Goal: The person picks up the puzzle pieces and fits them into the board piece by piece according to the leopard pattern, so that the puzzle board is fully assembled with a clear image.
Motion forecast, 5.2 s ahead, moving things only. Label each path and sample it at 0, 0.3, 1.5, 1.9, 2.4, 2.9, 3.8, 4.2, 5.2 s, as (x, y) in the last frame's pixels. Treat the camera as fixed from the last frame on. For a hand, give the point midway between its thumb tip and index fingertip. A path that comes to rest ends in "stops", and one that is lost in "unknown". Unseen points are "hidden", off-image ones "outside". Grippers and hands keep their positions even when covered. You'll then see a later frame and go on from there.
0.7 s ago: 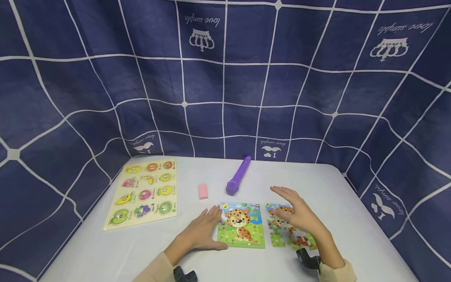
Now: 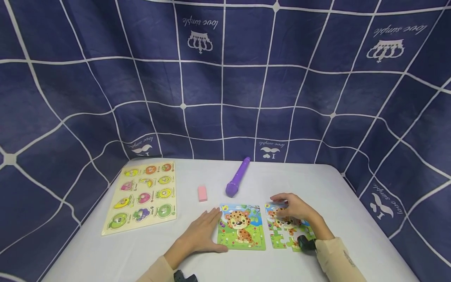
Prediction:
sky and leopard ear corner puzzle piece: (273, 211) (273, 209) (273, 210) (270, 208) (253, 210) (235, 212) (227, 211) stops
right hand: (272, 209) (270, 213) (272, 214) (269, 211) (252, 213) (233, 216) (228, 217) (228, 217) (254, 210)

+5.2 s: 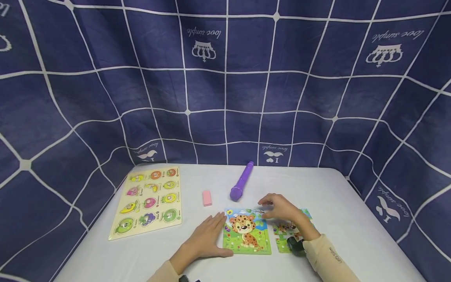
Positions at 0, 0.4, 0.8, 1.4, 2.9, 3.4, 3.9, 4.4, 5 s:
leopard forehead puzzle piece: (290, 214) (290, 214) (290, 214) (290, 215) (286, 211) (277, 211) (258, 214) (244, 216) (243, 217)
right hand: (259, 214) (281, 213) (289, 216) (293, 219) (291, 216) (280, 216) (261, 219) (249, 221) (246, 222)

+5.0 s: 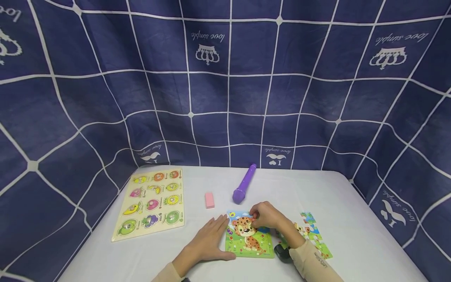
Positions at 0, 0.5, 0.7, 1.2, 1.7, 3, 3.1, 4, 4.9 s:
right hand: (249, 224) (248, 224) (249, 224) (250, 222) (261, 223) (303, 221) (303, 221) (311, 223) (312, 225)

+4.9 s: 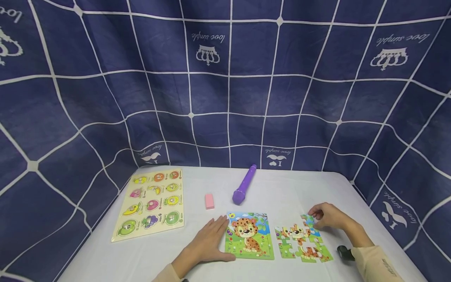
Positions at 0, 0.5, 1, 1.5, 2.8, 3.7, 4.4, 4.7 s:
sky and leaves corner puzzle piece: (309, 220) (309, 218) (307, 217) (300, 217) (262, 221) stops
right hand: (312, 226) (312, 224) (311, 223) (302, 223) (261, 225) stops

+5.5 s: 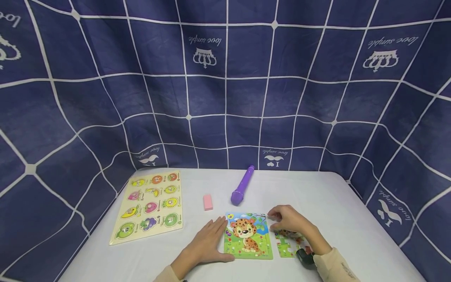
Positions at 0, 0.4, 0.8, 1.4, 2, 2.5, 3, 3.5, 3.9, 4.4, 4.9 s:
flower and leopard cheek puzzle piece: (280, 234) (280, 234) (281, 232) (281, 233) (281, 232) (280, 230) (279, 229) (265, 229) (245, 231) (235, 231) (234, 231)
right hand: (268, 226) (278, 234) (282, 237) (283, 240) (283, 239) (282, 236) (281, 236) (268, 234) (248, 237) (238, 238) (236, 237)

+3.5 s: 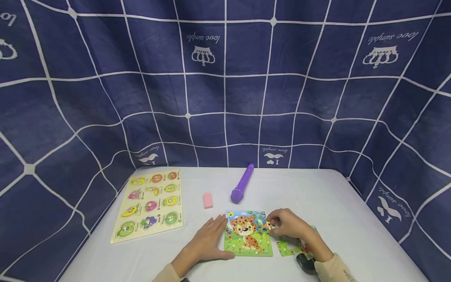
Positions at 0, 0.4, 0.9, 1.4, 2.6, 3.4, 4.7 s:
flower and leopard cheek puzzle piece: (265, 226) (245, 229) (235, 229) stops
right hand: (268, 232) (248, 235) (238, 236) (236, 235) (235, 234) (250, 229) (297, 234)

